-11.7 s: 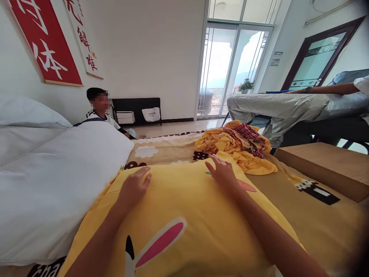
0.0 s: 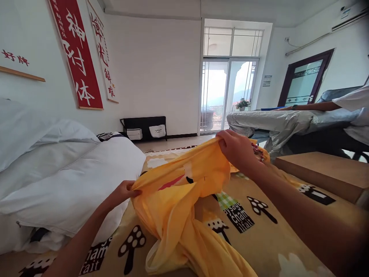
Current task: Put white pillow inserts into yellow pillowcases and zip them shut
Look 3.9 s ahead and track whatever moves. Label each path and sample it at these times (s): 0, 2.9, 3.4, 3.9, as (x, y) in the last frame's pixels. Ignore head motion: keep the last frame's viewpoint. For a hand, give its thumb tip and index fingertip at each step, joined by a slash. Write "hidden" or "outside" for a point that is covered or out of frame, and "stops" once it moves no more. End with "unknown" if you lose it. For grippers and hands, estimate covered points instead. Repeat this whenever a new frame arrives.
empty yellow zippered pillowcase: (176, 208) (192, 201) (196, 187) (193, 181)
left hand: (143, 191)/(141, 193) (141, 177)/(143, 177) (148, 179)/(148, 180) (148, 180)/(146, 179)

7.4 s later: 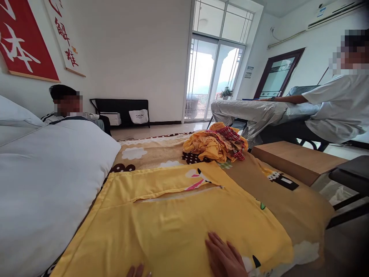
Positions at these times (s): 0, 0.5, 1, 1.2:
right hand: (210, 255)/(202, 240) (164, 237)/(163, 218) (225, 199)/(224, 192) (174, 180)/(173, 174)

